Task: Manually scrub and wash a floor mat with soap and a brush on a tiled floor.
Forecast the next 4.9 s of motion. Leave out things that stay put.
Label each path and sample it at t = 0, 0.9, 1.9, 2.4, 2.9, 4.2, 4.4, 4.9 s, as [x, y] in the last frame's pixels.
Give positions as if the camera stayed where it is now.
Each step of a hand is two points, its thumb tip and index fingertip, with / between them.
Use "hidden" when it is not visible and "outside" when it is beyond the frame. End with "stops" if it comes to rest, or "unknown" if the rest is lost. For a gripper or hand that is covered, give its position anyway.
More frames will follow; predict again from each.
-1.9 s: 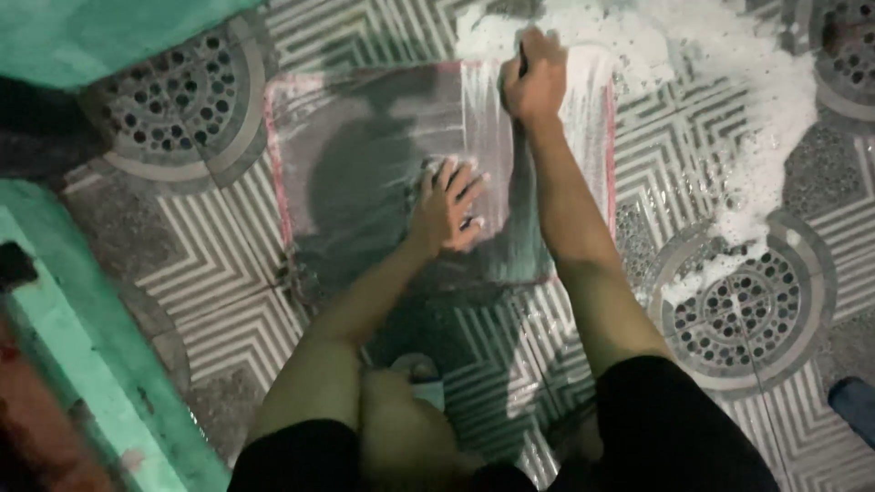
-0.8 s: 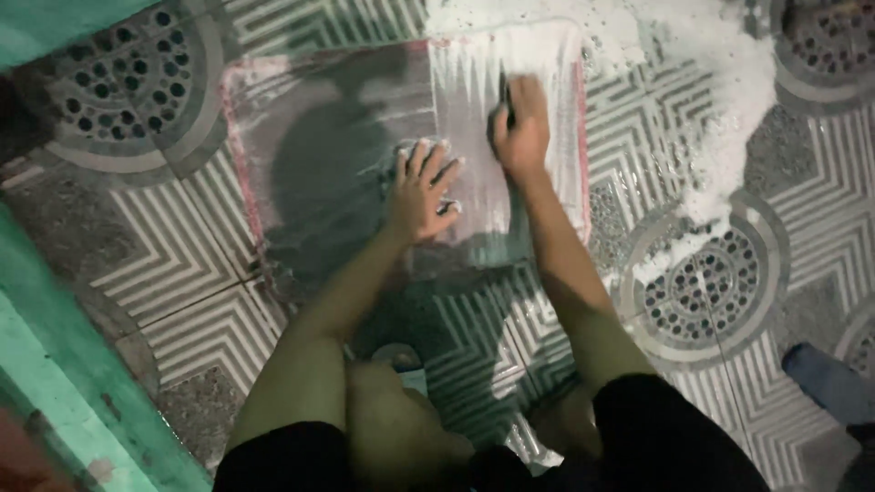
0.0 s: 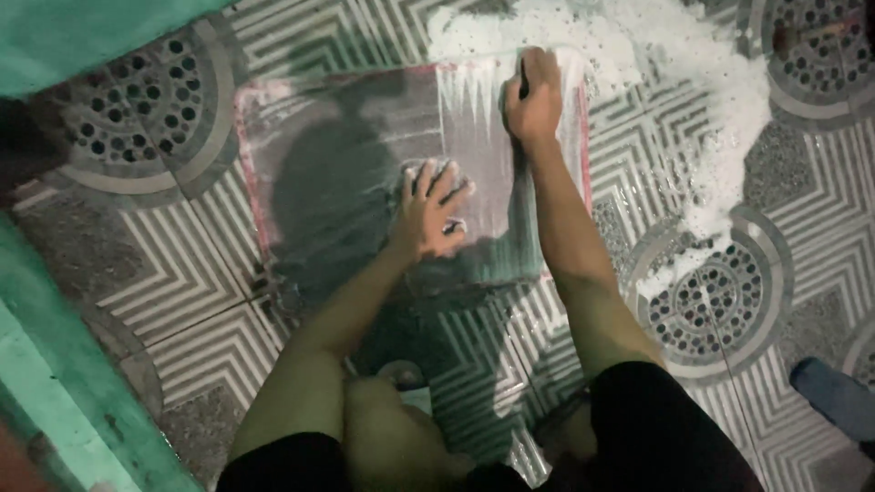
small dark scrub brush: [525, 82] [536, 60] [565, 85] [549, 223] [550, 103] [564, 263] [558, 167] [557, 152]
left hand: [462, 230]/[469, 187] [497, 184]/[496, 138] [492, 171]/[495, 125] [497, 165]/[497, 118] [496, 169]/[496, 122] [496, 176]/[498, 127] [499, 169]/[500, 117] [497, 147]/[496, 94]
right hand: [516, 85]/[527, 55] [525, 73]/[535, 46] [559, 84]/[574, 51] [545, 216]/[556, 191] [547, 100]/[558, 72] [561, 250]/[578, 232] [554, 162]/[569, 138] [550, 148]/[566, 123]

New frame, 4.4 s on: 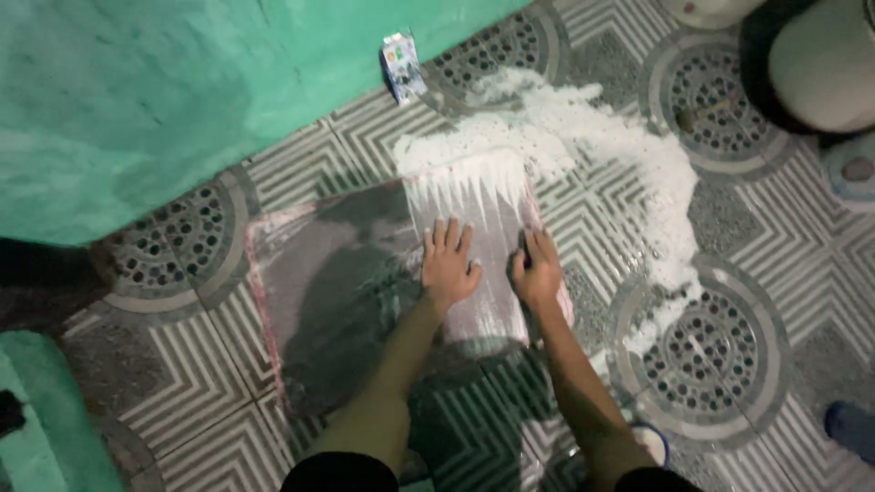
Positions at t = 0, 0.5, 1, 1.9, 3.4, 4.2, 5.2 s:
small dark scrub brush: [526, 254] [522, 242] [484, 197] [523, 281] [560, 284] [524, 274] [509, 291]
left hand: [476, 263]/[468, 223] [471, 246]/[462, 207] [470, 248]/[462, 209] [384, 260]/[373, 215] [416, 326]/[405, 288] [418, 321]/[413, 287] [421, 322]/[414, 288]
right hand: [522, 250]/[529, 230] [515, 240]/[522, 219] [479, 200]/[484, 180] [514, 286]/[524, 260] [545, 284]/[549, 272] [507, 274]/[525, 249] [504, 288]/[505, 268]

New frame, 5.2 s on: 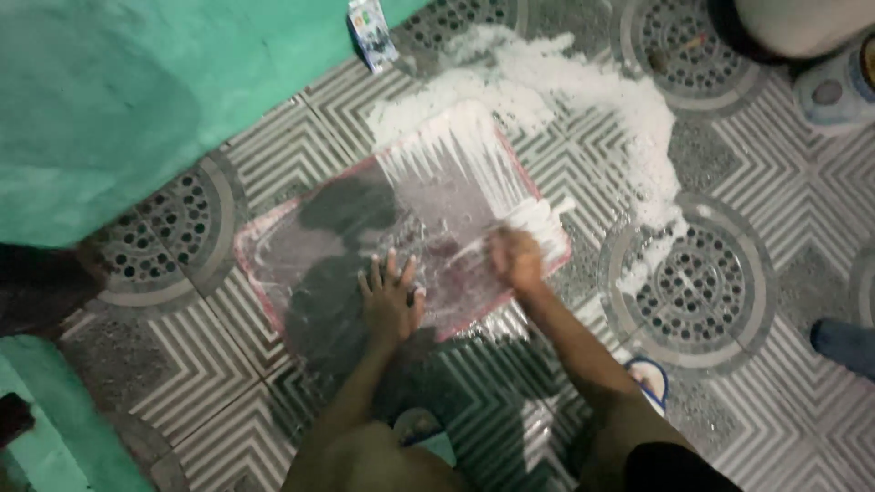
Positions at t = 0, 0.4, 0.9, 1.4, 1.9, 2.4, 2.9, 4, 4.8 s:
small dark scrub brush: [500, 251] [461, 256] [478, 256] [508, 226] [515, 207] [492, 187] [474, 242] [485, 215] [417, 184]
left hand: [419, 290]/[409, 258] [431, 257]/[433, 225] [427, 256]/[421, 226] [422, 253]/[415, 227] [416, 250]/[413, 223] [418, 259]/[418, 226] [450, 240]/[438, 220] [496, 224]/[495, 200] [437, 192]/[428, 173]
right hand: [495, 250]/[495, 230] [461, 250]/[464, 236] [479, 243]/[481, 237] [501, 214]/[503, 204] [499, 203]/[502, 192] [479, 189]/[477, 178] [470, 249]/[463, 229] [517, 219]/[530, 196] [525, 215]/[534, 193]

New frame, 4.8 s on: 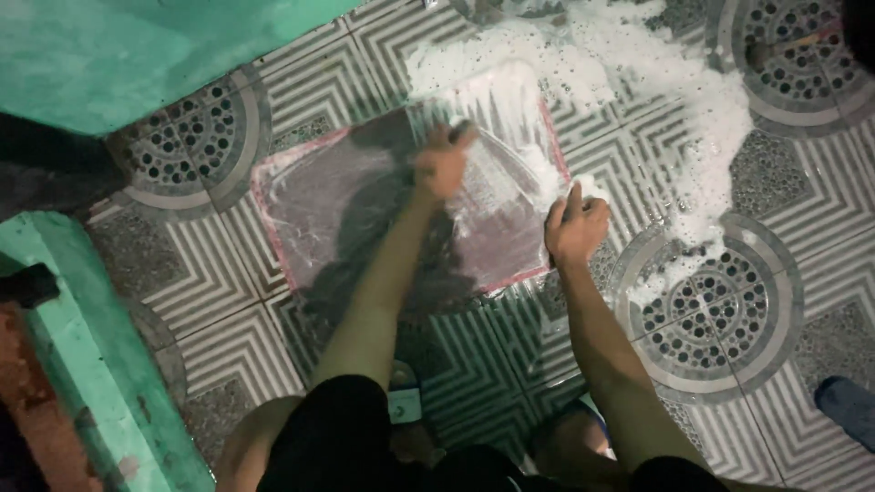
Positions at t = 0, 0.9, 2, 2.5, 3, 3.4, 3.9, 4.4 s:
small dark scrub brush: [453, 138] [498, 176] [487, 120] [474, 74] [505, 64] [544, 137] [557, 141] [519, 109]
left hand: [471, 152]/[467, 129] [508, 169]/[496, 165] [505, 122]/[496, 120] [497, 83]/[490, 76] [525, 74]/[518, 64] [553, 150]/[561, 133] [568, 138]/[564, 125] [530, 114]/[526, 102]
right hand: [557, 201]/[575, 179] [543, 198]/[549, 171] [544, 198]/[552, 170] [543, 198]/[552, 170] [543, 194]/[552, 167] [540, 195]/[551, 169] [544, 193]/[556, 170] [548, 193]/[557, 167]

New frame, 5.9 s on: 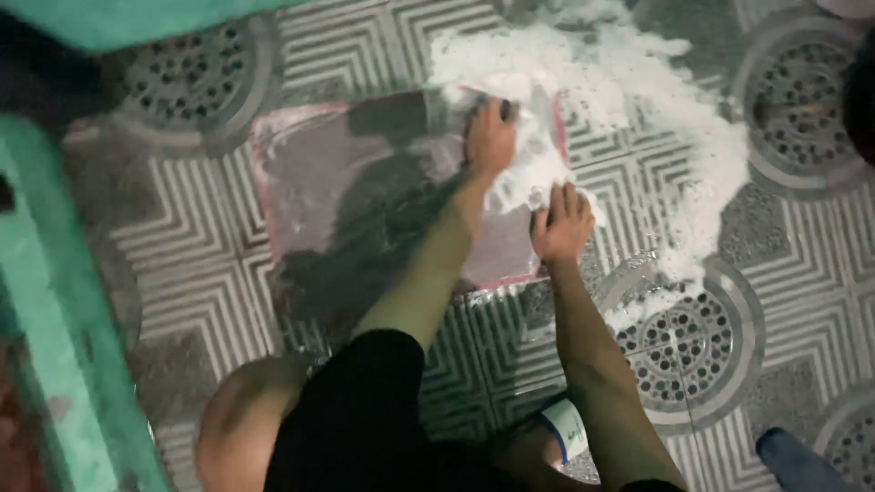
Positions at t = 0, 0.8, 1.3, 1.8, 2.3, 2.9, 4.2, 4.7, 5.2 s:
small dark scrub brush: [503, 112] [459, 139] [260, 156] [412, 136] [323, 138] [500, 150] [388, 163] [550, 232] [414, 150]
pink-edged floor mat: [417, 202] [417, 202] [417, 202] [417, 202] [417, 202] [506, 210] [505, 237] [510, 229] [510, 229]
left hand: [502, 127]/[505, 106] [461, 128]/[444, 123] [294, 152]/[271, 135] [421, 138]/[412, 131] [353, 137]/[336, 133] [514, 160]/[517, 139] [409, 162]/[398, 145] [553, 233]/[547, 215] [433, 159]/[428, 134]
right hand: [540, 212]/[555, 186] [536, 213]/[550, 190] [536, 215]/[552, 189] [539, 215]/[555, 189] [524, 199]/[545, 179] [588, 243]/[614, 223] [635, 260]/[640, 275] [552, 255]/[577, 239] [562, 260]/[593, 242]

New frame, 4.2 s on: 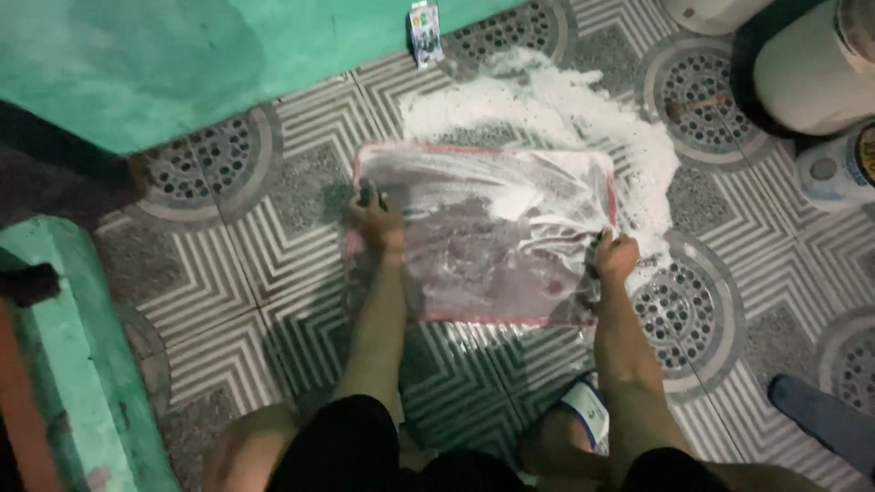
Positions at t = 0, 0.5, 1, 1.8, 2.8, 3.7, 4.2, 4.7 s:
small dark scrub brush: [368, 198] [517, 218] [387, 184] [369, 179] [415, 195] [397, 206] [481, 245] [358, 234]
left hand: [385, 193]/[372, 182] [519, 217]/[510, 205] [405, 187]/[395, 168] [393, 182]/[378, 170] [430, 208]/[429, 190] [407, 220]/[409, 196] [485, 246]/[474, 238] [382, 238]/[369, 219]
right hand: [602, 230]/[612, 243] [529, 244]/[546, 225] [537, 243]/[558, 221] [537, 246]/[558, 226] [523, 229]/[549, 207] [518, 231]/[522, 213] [518, 236]/[524, 209] [517, 249]/[524, 225]

